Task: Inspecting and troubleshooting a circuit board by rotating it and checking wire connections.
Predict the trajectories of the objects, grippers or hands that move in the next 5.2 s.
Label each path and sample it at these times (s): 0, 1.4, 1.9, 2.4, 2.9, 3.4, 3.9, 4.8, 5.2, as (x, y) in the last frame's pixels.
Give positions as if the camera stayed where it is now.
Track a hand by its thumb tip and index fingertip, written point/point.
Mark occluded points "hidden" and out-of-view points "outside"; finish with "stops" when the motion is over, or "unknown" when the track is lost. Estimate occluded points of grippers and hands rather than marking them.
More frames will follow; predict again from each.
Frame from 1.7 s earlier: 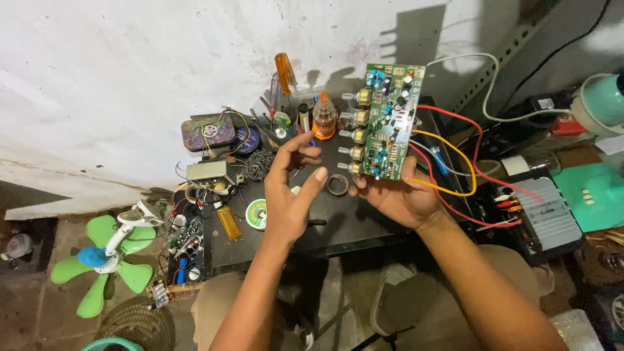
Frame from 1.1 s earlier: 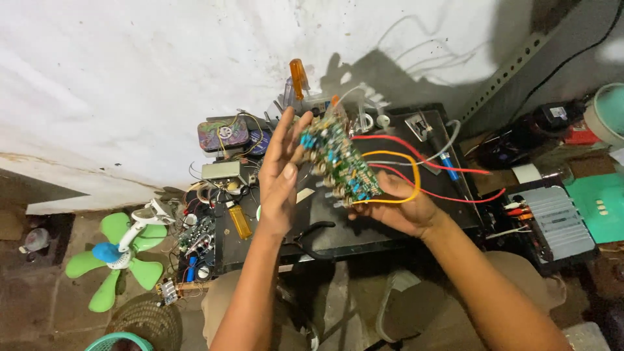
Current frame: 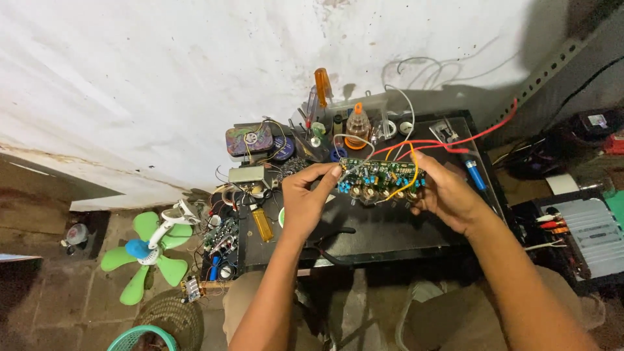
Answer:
green circuit board with knobs and attached wires: (380, 179) (372, 180) (374, 179) (376, 174) (400, 164) (395, 172) (384, 175) (373, 148) (361, 140)
left hand: (340, 171)/(342, 168) (339, 165)/(339, 157) (340, 163)/(340, 151) (338, 169)/(330, 149) (302, 160)/(308, 141) (357, 197)/(359, 148) (356, 199)/(359, 156) (350, 178)/(334, 141) (342, 173)/(319, 137)
right hand: (411, 148)/(396, 176) (404, 178)/(395, 183) (405, 177)/(392, 184) (396, 209)/(399, 160) (421, 190)/(431, 143) (413, 192)/(416, 152) (404, 193)/(404, 152) (374, 196)/(382, 170) (375, 190)/(365, 191)

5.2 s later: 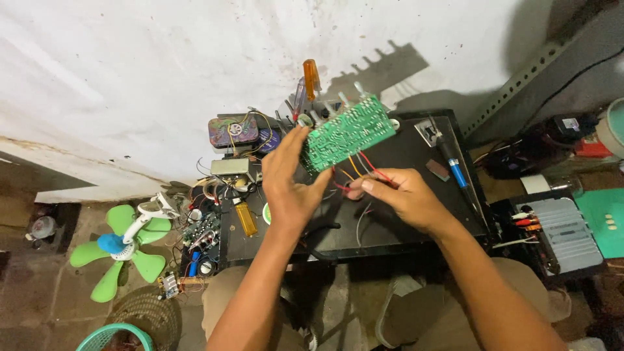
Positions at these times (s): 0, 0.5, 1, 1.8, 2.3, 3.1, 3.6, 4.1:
green circuit board with knobs and attached wires: (349, 134) (316, 120) (311, 121) (323, 123) (352, 115) (364, 110) (400, 146) (403, 164)
left hand: (329, 167)/(307, 129) (309, 157)/(272, 124) (306, 155)/(265, 128) (312, 155)/(276, 128) (333, 154)/(302, 119) (343, 157)/(311, 116) (368, 182)/(354, 137) (367, 194)/(370, 147)
right hand: (362, 185)/(351, 186) (379, 177)/(368, 171) (370, 181)/(372, 172) (379, 190)/(384, 183) (417, 170)/(405, 166) (445, 173)/(420, 167) (446, 173)/(468, 116) (435, 191)/(452, 127)

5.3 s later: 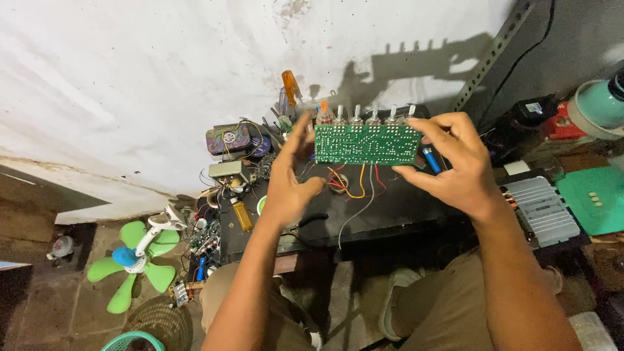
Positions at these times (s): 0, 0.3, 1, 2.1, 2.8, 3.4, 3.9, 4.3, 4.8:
green circuit board with knobs and attached wires: (368, 143) (371, 145) (346, 173) (346, 171) (351, 153) (340, 169) stops
left hand: (317, 181)/(303, 114) (351, 204)/(367, 191) (362, 239)/(372, 211) (333, 216)/(353, 198) (343, 225)/(330, 193) (359, 235)/(386, 212) (366, 230)/(377, 225) (375, 242)/(382, 240) (372, 239)/(381, 240)
right hand: (401, 161)/(410, 120) (403, 165)/(414, 121) (375, 189)/(368, 156) (372, 184)/(367, 155) (381, 172)/(380, 127) (369, 185)/(365, 149) (369, 185)/(363, 155) (366, 183)/(358, 154) (365, 182)/(358, 152)

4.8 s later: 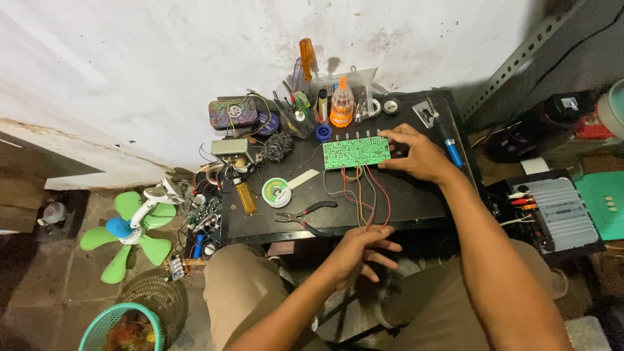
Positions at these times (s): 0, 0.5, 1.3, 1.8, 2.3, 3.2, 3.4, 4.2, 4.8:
left hand: (388, 230)/(394, 231) (388, 276)/(359, 252) (340, 198)/(342, 187) (336, 181)/(342, 179) (323, 192)/(329, 191) (357, 232)/(361, 222) (363, 242)/(366, 231) (356, 231)/(341, 231) (353, 214)/(348, 215)
right hand: (381, 167)/(376, 134) (381, 168)/(378, 132) (361, 217)/(363, 205) (380, 204)/(374, 196) (378, 196)/(372, 191) (392, 187)/(385, 182) (394, 184)/(385, 178) (379, 180)/(368, 174) (381, 191)/(382, 184)

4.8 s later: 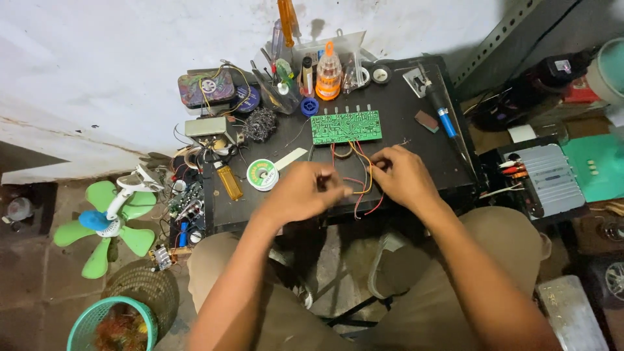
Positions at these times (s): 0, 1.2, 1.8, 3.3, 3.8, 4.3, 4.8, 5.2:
green circuit board with knobs and attached wires: (346, 128) (346, 128) (346, 128) (346, 128) (347, 126) (347, 127) (357, 120) (366, 112)
left hand: (346, 195)/(340, 197) (354, 178)/(356, 162) (341, 163)/(347, 138) (339, 163)/(347, 141) (320, 143)/(315, 123) (320, 138)/(311, 128) (321, 135)/(315, 123) (327, 133)/(320, 115)
right hand: (373, 169)/(374, 161) (381, 169)/(376, 158) (378, 154)/(373, 146) (381, 154)/(376, 146) (386, 147)/(388, 130) (372, 139)/(380, 125) (400, 127)/(397, 115) (411, 123)/(413, 107)

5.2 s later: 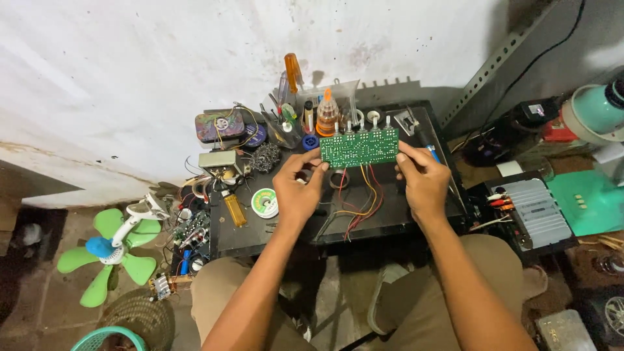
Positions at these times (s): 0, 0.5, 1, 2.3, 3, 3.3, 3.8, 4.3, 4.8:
green circuit board with knobs and attached wires: (360, 148) (361, 151) (363, 151) (365, 154) (367, 152) (360, 152) (321, 168) (303, 173) (317, 184)
left hand: (325, 166)/(319, 151) (323, 165)/(318, 155) (323, 163)/(318, 155) (321, 164)/(315, 157) (325, 169)/(323, 156) (322, 165)/(318, 161) (285, 161)/(304, 144) (279, 160)/(313, 151) (284, 159)/(316, 154)
right hand: (400, 158)/(401, 145) (401, 156)/(405, 144) (402, 156)/(407, 146) (406, 159)/(405, 155) (405, 159)/(407, 155) (401, 165)/(403, 155) (352, 208)/(349, 204) (322, 230)/(318, 222) (334, 207)/(337, 194)

